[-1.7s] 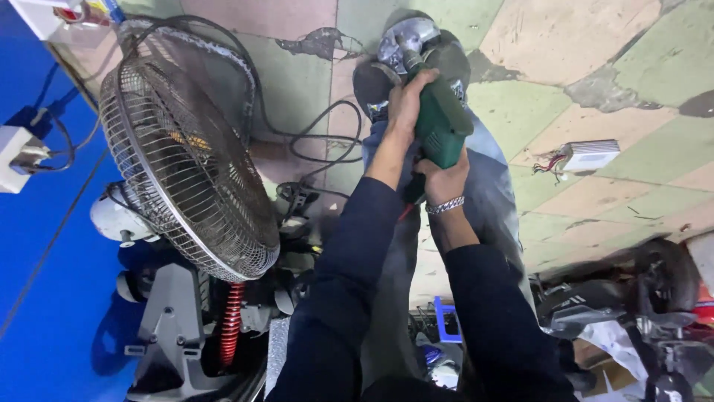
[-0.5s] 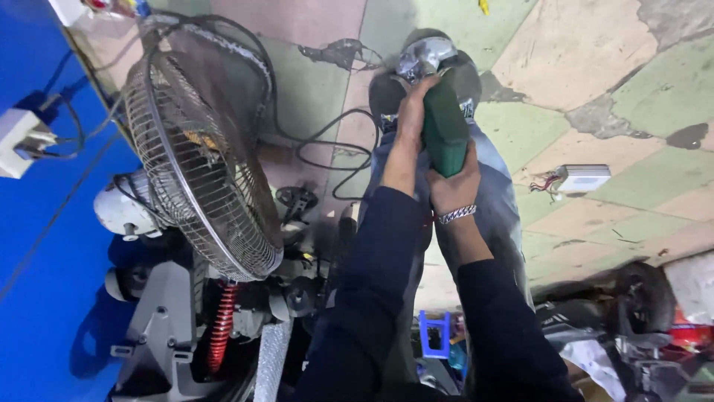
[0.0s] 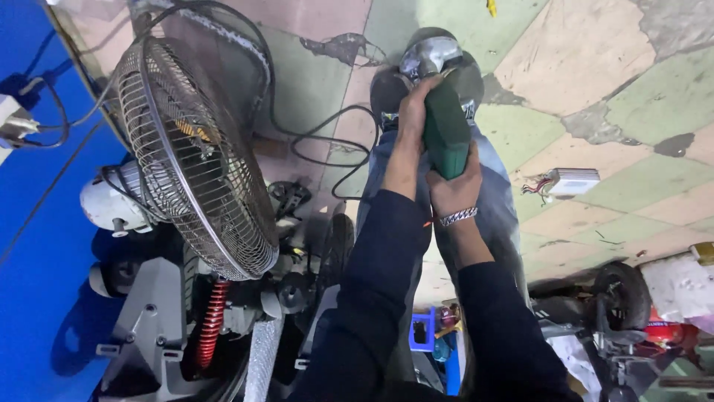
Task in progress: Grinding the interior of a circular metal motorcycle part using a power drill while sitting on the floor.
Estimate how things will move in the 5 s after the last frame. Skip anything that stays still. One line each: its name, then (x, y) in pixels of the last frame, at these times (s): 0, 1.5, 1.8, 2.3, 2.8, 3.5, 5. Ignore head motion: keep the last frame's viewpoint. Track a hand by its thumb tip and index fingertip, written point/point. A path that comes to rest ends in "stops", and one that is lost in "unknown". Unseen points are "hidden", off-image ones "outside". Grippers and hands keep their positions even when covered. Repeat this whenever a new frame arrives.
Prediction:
green corded power drill: (446, 125) (446, 125) (447, 127) (448, 129) (447, 134) (448, 136) (466, 128)
left hand: (440, 80)/(439, 85) (432, 81)/(445, 80) (442, 80)/(443, 85) (444, 80)/(437, 86) (443, 85)/(440, 85) (445, 89)/(441, 91) (458, 79)/(466, 89)
right hand: (430, 174)/(465, 140) (436, 174)/(460, 139) (431, 173)/(465, 141) (431, 179)/(463, 144) (432, 180)/(465, 142) (433, 181)/(469, 146) (449, 173)/(477, 143)

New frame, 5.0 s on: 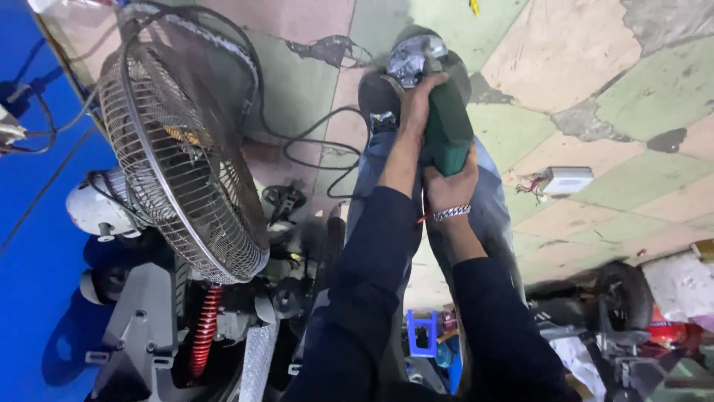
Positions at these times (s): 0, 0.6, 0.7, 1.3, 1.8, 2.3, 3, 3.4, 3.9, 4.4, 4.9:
green corded power drill: (448, 123) (449, 111) (447, 113) (440, 118) (442, 113) (443, 110) (435, 112) (431, 117) (423, 120) (428, 115) (431, 114)
left hand: (438, 75)/(447, 84) (440, 66)/(450, 75) (436, 66)/(446, 75) (447, 80)/(442, 77) (430, 70)/(441, 72) (431, 66)/(443, 71) (427, 63)/(424, 68) (426, 66)/(426, 71) (414, 72)/(416, 78) (410, 71)/(423, 76) (412, 72)/(425, 79)
right hand: (434, 169)/(460, 138) (433, 162)/(458, 132) (432, 161)/(454, 133) (424, 167)/(458, 139) (427, 163)/(452, 135) (429, 160)/(457, 130) (415, 163)/(442, 132) (414, 161)/(440, 133) (413, 163)/(438, 127) (421, 165)/(441, 128) (423, 164)/(446, 129)

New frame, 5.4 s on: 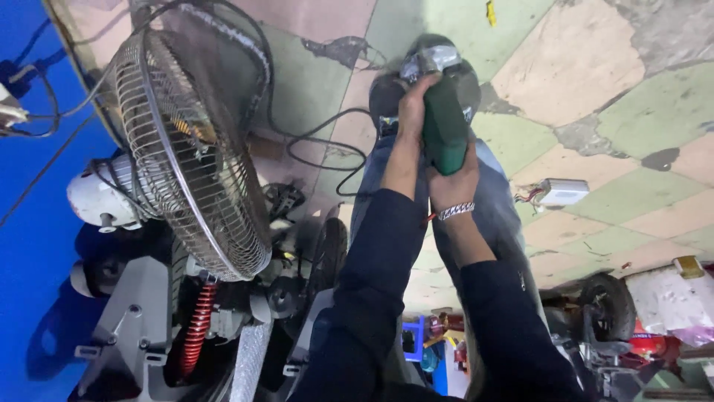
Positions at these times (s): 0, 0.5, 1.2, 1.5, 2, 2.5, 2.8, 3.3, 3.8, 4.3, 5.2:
green corded power drill: (445, 123) (464, 120) (471, 125) (466, 119) (551, 112) (503, 118) (482, 114) (464, 131) (454, 138) (453, 141) (475, 134)
round silver metal motorcycle part: (428, 65) (428, 65) (428, 65) (428, 65) (450, 67) (433, 76) (440, 66) stops
left hand: (433, 79)/(443, 82) (459, 77)/(464, 84) (465, 80)/(471, 82) (459, 75)/(459, 84) (424, 56)/(429, 31) (400, 83)/(396, 58) (410, 79)/(400, 62) (485, 93)/(459, 86) (469, 95)/(451, 96) (464, 94)/(440, 97) (504, 93)/(477, 90)
right hand: (436, 167)/(460, 137) (447, 168)/(474, 141) (451, 166)/(476, 139) (450, 167)/(471, 137) (514, 170)/(533, 136) (476, 172)/(495, 145) (456, 173)/(473, 143) (436, 182)/(458, 161) (432, 184)/(451, 162) (432, 186)/(454, 159) (445, 181)/(471, 160)

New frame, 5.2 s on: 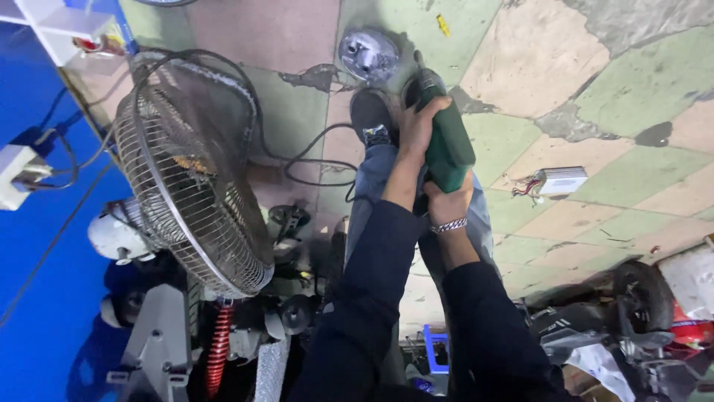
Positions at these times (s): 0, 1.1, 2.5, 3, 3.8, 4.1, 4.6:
green corded power drill: (445, 136) (472, 129) (469, 127) (438, 125) (445, 133) (441, 136) (422, 147)
round silver metal motorcycle part: (369, 55) (396, 80) (383, 99) (381, 90) (385, 94) stops
left hand: (458, 95)/(441, 96) (377, 85)/(384, 61) (368, 109)/(360, 95) (396, 103)/(398, 110) (358, 92)/(362, 64) (375, 96)/(370, 88) (435, 119)/(417, 114)
right hand: (426, 185)/(448, 162) (459, 187)/(466, 161) (462, 183)/(466, 161) (419, 181)/(432, 158) (440, 190)/(444, 160) (429, 191)/(442, 160) (407, 189)/(423, 162)

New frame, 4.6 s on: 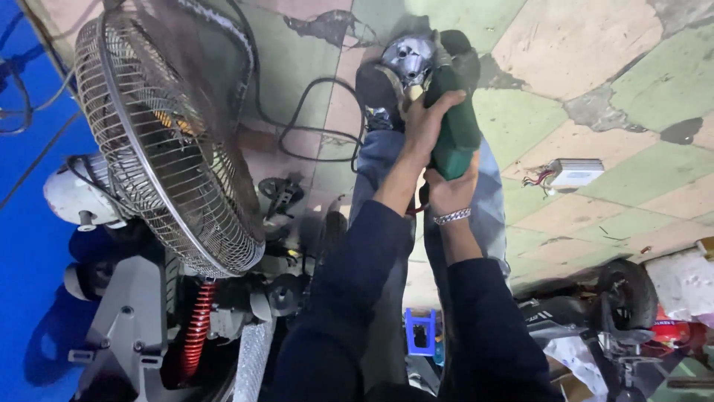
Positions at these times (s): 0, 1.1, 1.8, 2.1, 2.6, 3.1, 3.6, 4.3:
green corded power drill: (454, 125) (425, 128) (434, 126) (430, 122) (412, 121) (413, 121) (432, 117) (458, 124)
left hand: (478, 92)/(450, 87) (427, 99)/(420, 97) (438, 98)/(432, 96) (429, 94)/(427, 93) (407, 91)/(409, 94) (408, 92)/(411, 94) (430, 85)/(430, 87) (466, 92)/(450, 93)
right hand: (430, 172)/(452, 142) (411, 166)/(450, 123) (408, 158)/(454, 120) (406, 155)/(452, 120) (398, 162)/(432, 117) (398, 160)/(432, 114) (406, 152)/(453, 114) (432, 151)/(481, 122)

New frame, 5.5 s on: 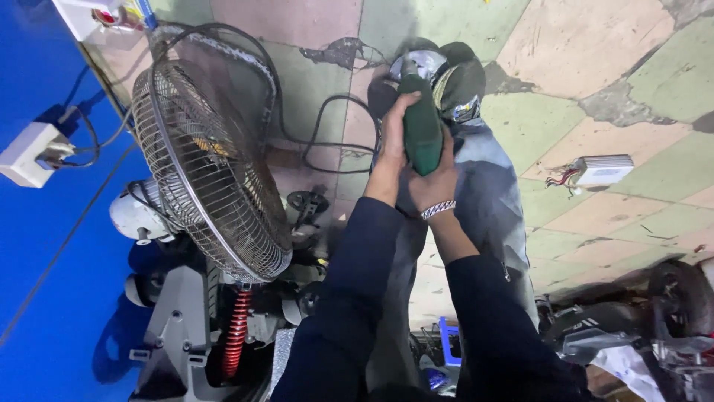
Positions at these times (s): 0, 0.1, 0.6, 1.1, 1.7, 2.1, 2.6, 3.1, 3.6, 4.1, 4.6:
green corded power drill: (421, 125) (425, 127) (437, 126) (460, 114) (503, 109) (448, 120) (421, 132) (425, 131) (434, 134) (447, 132) (449, 132)
round silver metal motorcycle part: (418, 67) (418, 67) (418, 67) (418, 67) (407, 69) (403, 75) stops
left hand: (421, 94)/(421, 96) (425, 95)/(424, 97) (436, 96)/(432, 99) (404, 80)/(387, 64) (379, 81)/(379, 56) (429, 83)/(430, 88) (414, 102)/(414, 104) (420, 101)/(421, 104) (433, 102)/(434, 106) (448, 97)/(440, 98) (449, 100)/(445, 105)
right hand: (404, 159)/(441, 122) (409, 159)/(448, 123) (417, 160)/(457, 123) (442, 173)/(466, 127) (470, 166)/(498, 132) (430, 174)/(452, 138) (409, 177)/(436, 133) (405, 172)/(440, 129) (416, 172)/(450, 133) (427, 171)/(462, 133) (428, 169)/(468, 132)

